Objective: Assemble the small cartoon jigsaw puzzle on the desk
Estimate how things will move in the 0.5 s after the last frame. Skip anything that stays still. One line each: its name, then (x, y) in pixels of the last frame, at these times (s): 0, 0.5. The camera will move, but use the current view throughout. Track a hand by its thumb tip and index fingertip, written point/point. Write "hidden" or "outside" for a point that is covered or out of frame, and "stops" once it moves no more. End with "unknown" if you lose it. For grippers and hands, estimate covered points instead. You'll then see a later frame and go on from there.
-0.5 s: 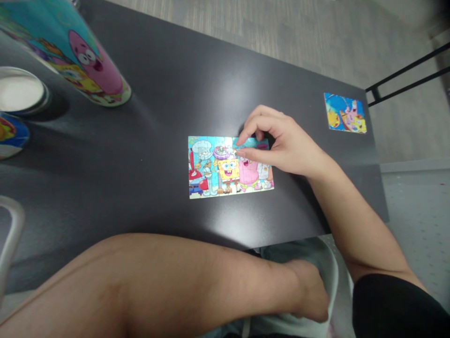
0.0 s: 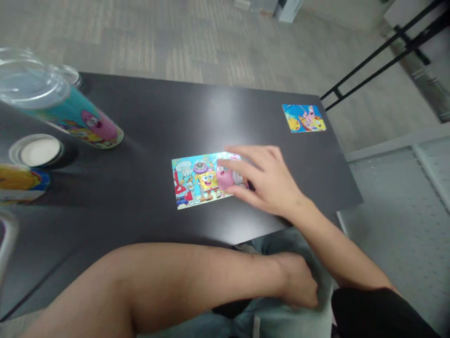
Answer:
SpongeBob jigsaw puzzle: (210, 178) (255, 132)
left hand: (296, 299)/(287, 304) (281, 286)/(271, 285)
right hand: (224, 187)/(217, 164) (260, 157)/(254, 132)

